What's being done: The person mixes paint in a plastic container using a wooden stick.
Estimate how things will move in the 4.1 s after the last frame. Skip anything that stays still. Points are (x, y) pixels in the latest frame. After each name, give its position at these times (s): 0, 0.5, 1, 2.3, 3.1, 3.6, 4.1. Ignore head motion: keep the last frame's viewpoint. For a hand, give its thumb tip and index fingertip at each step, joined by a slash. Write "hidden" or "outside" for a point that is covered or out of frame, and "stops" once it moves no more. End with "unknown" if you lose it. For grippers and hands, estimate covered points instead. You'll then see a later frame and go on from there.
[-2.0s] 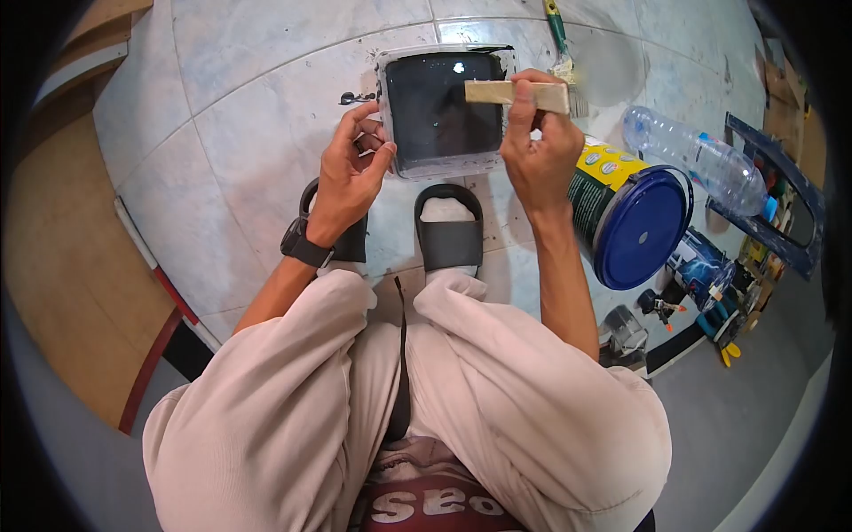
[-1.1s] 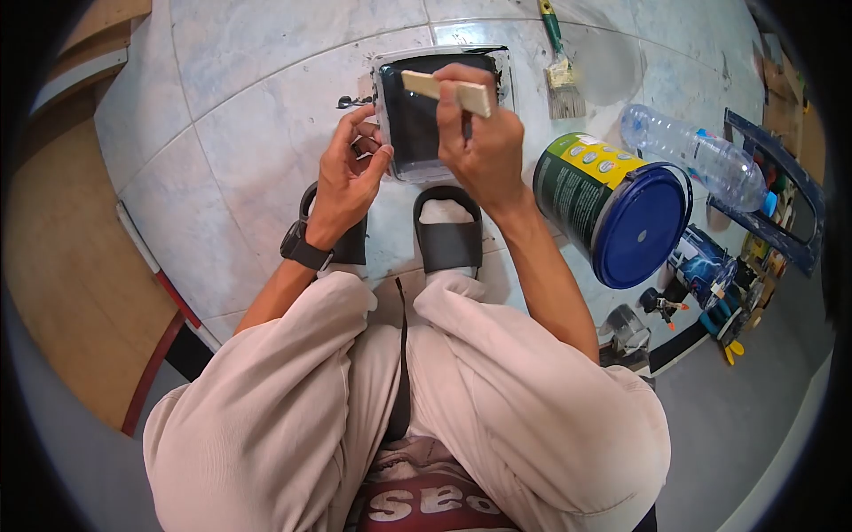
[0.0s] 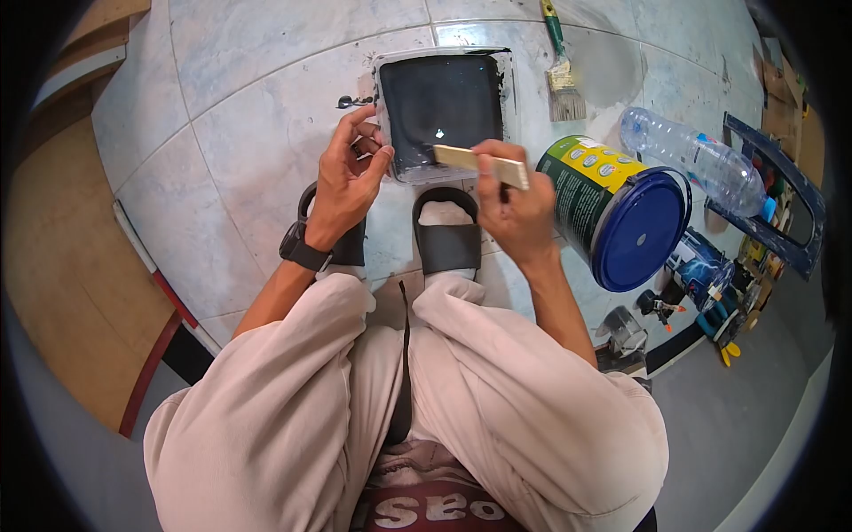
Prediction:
flat wooden stirring stick: (469, 160) (504, 77) (470, 144) (470, 160) (449, 130) (494, 174) (528, 137)
right hand: (478, 161)/(482, 158) (506, 75)/(509, 68) (474, 137)/(475, 136) (468, 153)/(472, 149) (462, 120)/(467, 115) (469, 183)/(501, 169) (511, 130)/(535, 137)

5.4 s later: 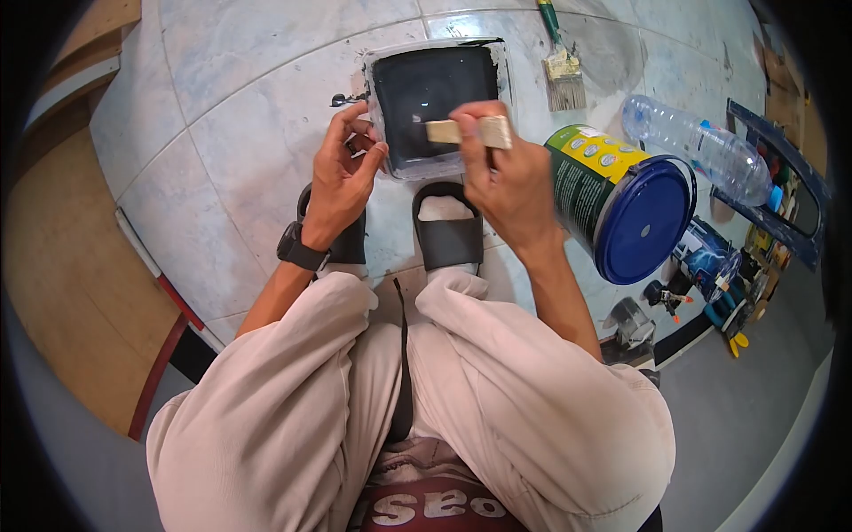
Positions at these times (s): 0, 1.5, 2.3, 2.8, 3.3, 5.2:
flat wooden stirring stick: (455, 132) (458, 85) (444, 128) (438, 108) (439, 123) (484, 123)
right hand: (466, 116)/(471, 114) (467, 84)/(471, 86) (454, 111)/(460, 110) (448, 101)/(450, 100) (449, 111)/(453, 109) (482, 109)/(486, 114)

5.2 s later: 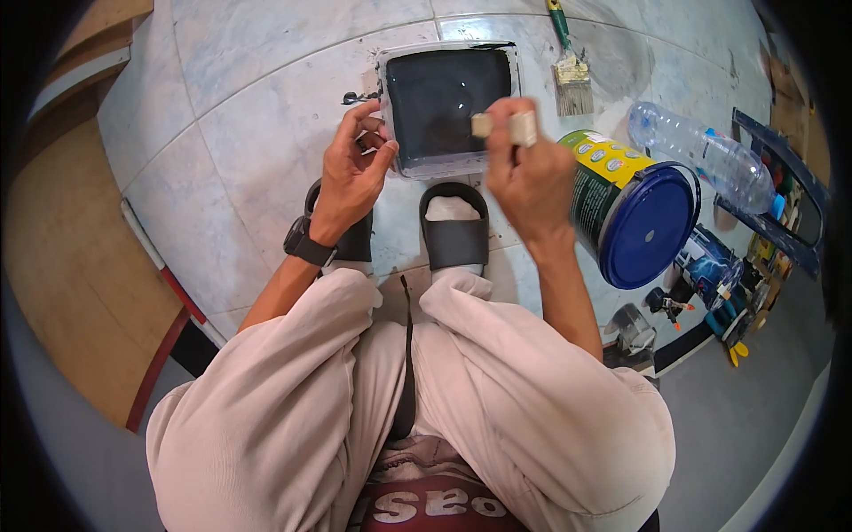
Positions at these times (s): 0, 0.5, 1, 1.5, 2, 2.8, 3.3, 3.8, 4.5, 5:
flat wooden stirring stick: (495, 125) (534, 120) (500, 129) (607, 168) (646, 222) (561, 124) (555, 133) (542, 135) (491, 121) (507, 113)
clear square plastic container of dark paint: hidden (450, 109) (450, 109) (449, 109) (449, 109) (449, 108) (451, 108) (447, 99) (445, 84) (447, 85)
right hand: (493, 111)/(497, 116) (562, 116)/(547, 115) (564, 119)/(535, 118) (727, 242)/(683, 187) (757, 378)/(741, 300) (615, 136)/(598, 119) (584, 124)/(565, 126) (581, 129)/(556, 128) (534, 111)/(514, 109) (568, 112)/(539, 110)

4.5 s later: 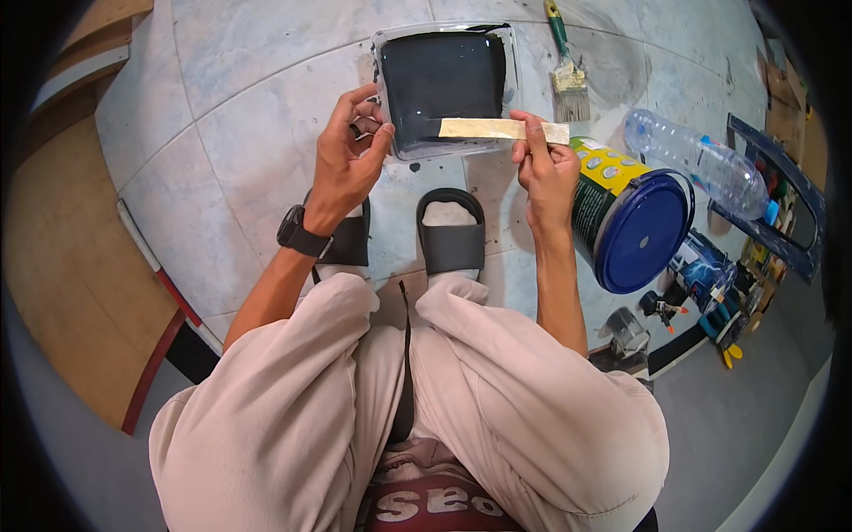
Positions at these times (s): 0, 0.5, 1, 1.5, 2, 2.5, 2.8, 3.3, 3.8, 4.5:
flat wooden stirring stick: (490, 128) (506, 121) (486, 160) (534, 130) (446, 146) (454, 146) (451, 138) (466, 131) (474, 121) (475, 129)
right hand: (533, 119)/(512, 116) (566, 120)/(538, 118) (492, 160)/(492, 158) (536, 125)/(539, 124) (440, 146)/(449, 137) (455, 148)/(465, 143) (451, 140)/(459, 133) (466, 118)/(474, 120) (476, 118)/(476, 113) (491, 122)/(489, 118)

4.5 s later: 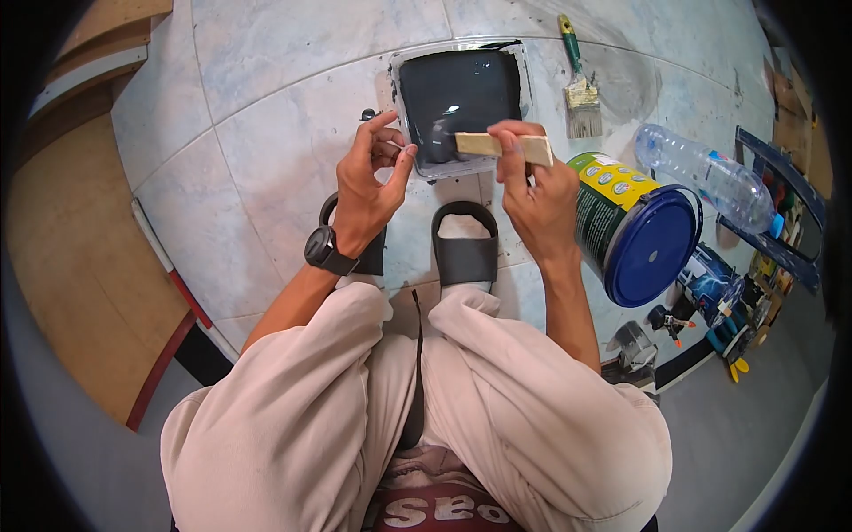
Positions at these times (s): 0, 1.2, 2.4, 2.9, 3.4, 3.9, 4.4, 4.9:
flat wooden stirring stick: (493, 145) (527, 91) (517, 148) (523, 140) (533, 123) (499, 78) (508, 91) (530, 92)
right hand: (508, 139)/(506, 135) (524, 84)/(524, 85) (521, 138)/(520, 132) (521, 129)/(522, 127) (528, 106)/(529, 111) (517, 62)/(502, 66) (535, 82)/(512, 86) (565, 86)/(540, 85)

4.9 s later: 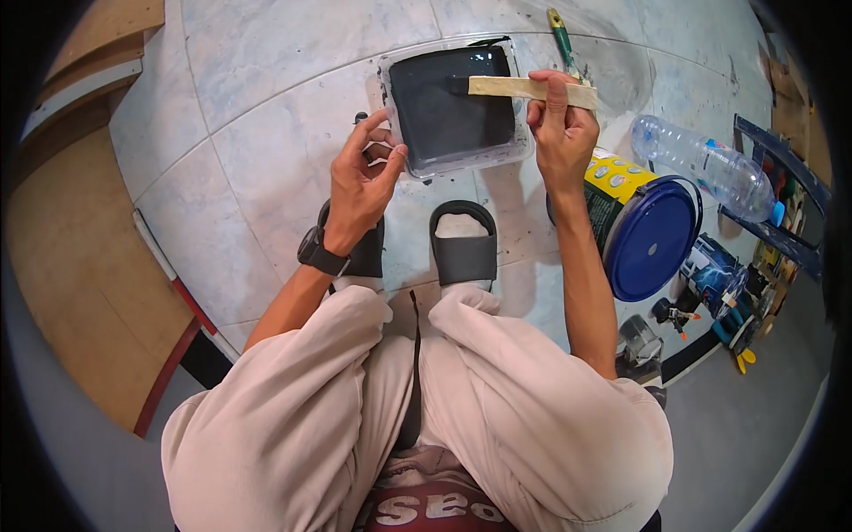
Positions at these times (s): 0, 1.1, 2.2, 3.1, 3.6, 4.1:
flat wooden stirring stick: (519, 88) (525, 138) (531, 157) (590, 145) (628, 187) (626, 187)
left hand: (404, 149)/(392, 113) (400, 154)/(397, 116) (399, 167)/(395, 132) (397, 152)/(396, 119) (397, 149)/(392, 116) (397, 148)/(390, 116)
right hand: (553, 79)/(529, 80) (557, 130)/(543, 125) (574, 158)/(550, 151) (697, 199)/(660, 162) (737, 303)/(711, 233) (728, 306)/(707, 233)

